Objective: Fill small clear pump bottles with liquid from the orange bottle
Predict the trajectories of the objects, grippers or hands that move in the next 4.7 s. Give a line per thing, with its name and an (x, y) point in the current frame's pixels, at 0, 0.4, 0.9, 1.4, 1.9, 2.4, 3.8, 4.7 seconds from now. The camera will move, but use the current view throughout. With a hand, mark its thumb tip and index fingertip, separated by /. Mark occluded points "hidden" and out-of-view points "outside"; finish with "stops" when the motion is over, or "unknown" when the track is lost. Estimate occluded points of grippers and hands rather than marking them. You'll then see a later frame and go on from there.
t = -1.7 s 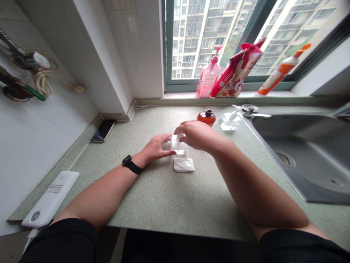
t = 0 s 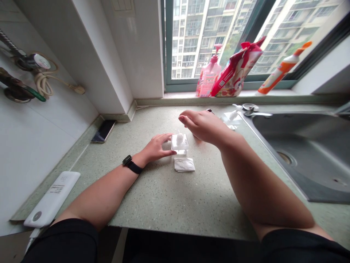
small clear square bottle: (180, 146) (180, 146) (180, 146) (180, 146) (179, 147) (177, 145) (216, 121) (238, 131)
white pump head: (180, 136) (180, 137) (179, 137) (179, 136) (180, 137) (178, 137) (233, 114) (248, 122)
left hand: (178, 154)/(176, 135) (178, 154)/(175, 136) (178, 154)/(175, 137) (178, 154)/(176, 136) (178, 154)/(175, 136) (178, 154)/(170, 141) (171, 140)/(173, 135) (171, 141)/(172, 138)
right hand: (181, 118)/(180, 122) (174, 128)/(177, 134) (173, 131)/(175, 136) (187, 138)/(173, 130) (182, 140)/(180, 140) (179, 139)/(179, 137) (231, 115)/(228, 111) (243, 129)/(242, 123)

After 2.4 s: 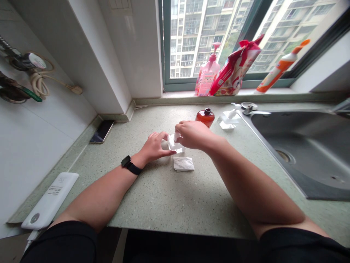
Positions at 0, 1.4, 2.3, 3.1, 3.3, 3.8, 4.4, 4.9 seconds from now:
small clear square bottle: (176, 145) (217, 119) (239, 130) hidden hidden hidden (244, 124) (244, 124)
white pump head: (177, 137) (232, 113) (246, 121) hidden hidden hidden hidden hidden
orange bottle with white label: (205, 118) (205, 118) (205, 118) (203, 123) (191, 126) (174, 133) stops
small black cap: hidden (220, 141) (220, 141) (220, 141) (220, 141) (220, 141) (213, 138) (193, 118)
left hand: (177, 154)/(169, 141) (170, 140)/(172, 135) (170, 141)/(171, 138) (172, 146)/(173, 137) (174, 147)/(171, 128) stops
right hand: (178, 139)/(179, 137) (229, 114)/(227, 110) (242, 128)/(241, 122) (199, 125)/(202, 101) (189, 129)/(189, 103) (195, 117)/(195, 122) (211, 144)/(209, 139) (188, 117)/(191, 118)

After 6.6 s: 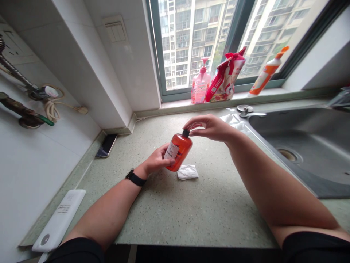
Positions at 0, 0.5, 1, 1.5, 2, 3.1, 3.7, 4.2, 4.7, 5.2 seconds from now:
orange bottle with white label: (178, 152) (172, 142) (172, 142) (172, 142) (187, 132) (216, 124) stops
small black cap: (186, 133) (182, 132) (183, 133) (182, 132) (196, 118) (222, 112) stops
left hand: (177, 162)/(180, 149) (175, 153)/(168, 137) (175, 153)/(167, 137) (175, 153)/(167, 137) (174, 151)/(166, 133) (172, 149)/(170, 139) (175, 155)/(163, 160) stops
right hand: (187, 136)/(183, 132) (184, 137)/(179, 129) (184, 137)/(179, 134) (184, 135)/(178, 134) (193, 117)/(193, 120) (216, 110)/(224, 106) (183, 144)/(194, 153) (187, 150)/(195, 158) (187, 153)/(194, 160) (186, 154)/(195, 160)

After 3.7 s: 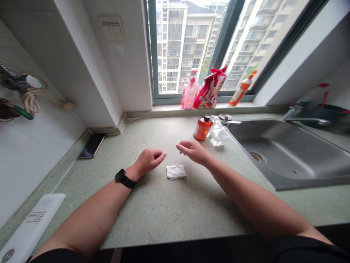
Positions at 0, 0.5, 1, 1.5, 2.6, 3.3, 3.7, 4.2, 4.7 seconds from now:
orange bottle with white label: (203, 129) (203, 129) (203, 129) (203, 129) (201, 129) (163, 144) stops
small black cap: (207, 118) (207, 118) (207, 118) (207, 118) (206, 116) (171, 134) stops
left hand: (166, 156)/(154, 161) (166, 158)/(154, 162) (167, 156)/(154, 162) (167, 156)/(155, 161) (166, 157)/(161, 163) (167, 156)/(160, 141) stops
right hand: (174, 145)/(183, 154) (177, 151)/(184, 159) (177, 154)/(183, 161) (176, 155)/(183, 160) (199, 121)/(201, 120) (167, 137)/(170, 137) (173, 138)/(165, 138) (170, 139)/(167, 129) (168, 137)/(174, 137)

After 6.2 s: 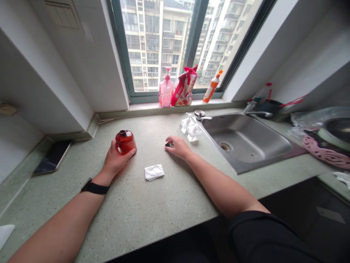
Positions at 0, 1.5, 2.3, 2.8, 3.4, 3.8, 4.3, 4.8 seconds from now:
small clear square bottle: (193, 134) (173, 132) (147, 156) stops
white pump head: (196, 128) (184, 126) (151, 154) (151, 154) (152, 153) (152, 153) (153, 154) (155, 152)
small black cap: (168, 145) (158, 150) stops
left hand: (134, 151)/(123, 142) (146, 163)/(147, 150) (151, 167)/(145, 148) stops
right hand: (166, 149)/(166, 145) (176, 136)/(182, 121) (152, 166)/(148, 146) (145, 159)/(147, 153) (148, 157)/(148, 146) (147, 160)/(147, 153) (151, 159)/(151, 153) (151, 157)/(152, 147)

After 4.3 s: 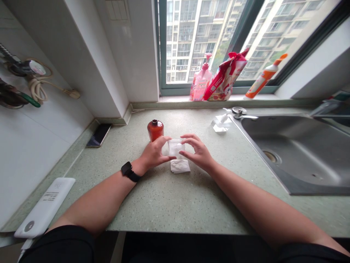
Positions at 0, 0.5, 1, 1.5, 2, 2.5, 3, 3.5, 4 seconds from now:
white pump head: (182, 148) (185, 146) (184, 145) (181, 146) (182, 148) (184, 147) (187, 146) (197, 140) (199, 138)
right hand: (179, 152)/(180, 146) (180, 150)/(181, 141) (177, 150)/(177, 141) (173, 152)/(174, 142) (175, 153)/(174, 145) (178, 151)/(178, 145) (183, 151)/(182, 143) (194, 145)/(194, 138) (196, 144)/(197, 137)

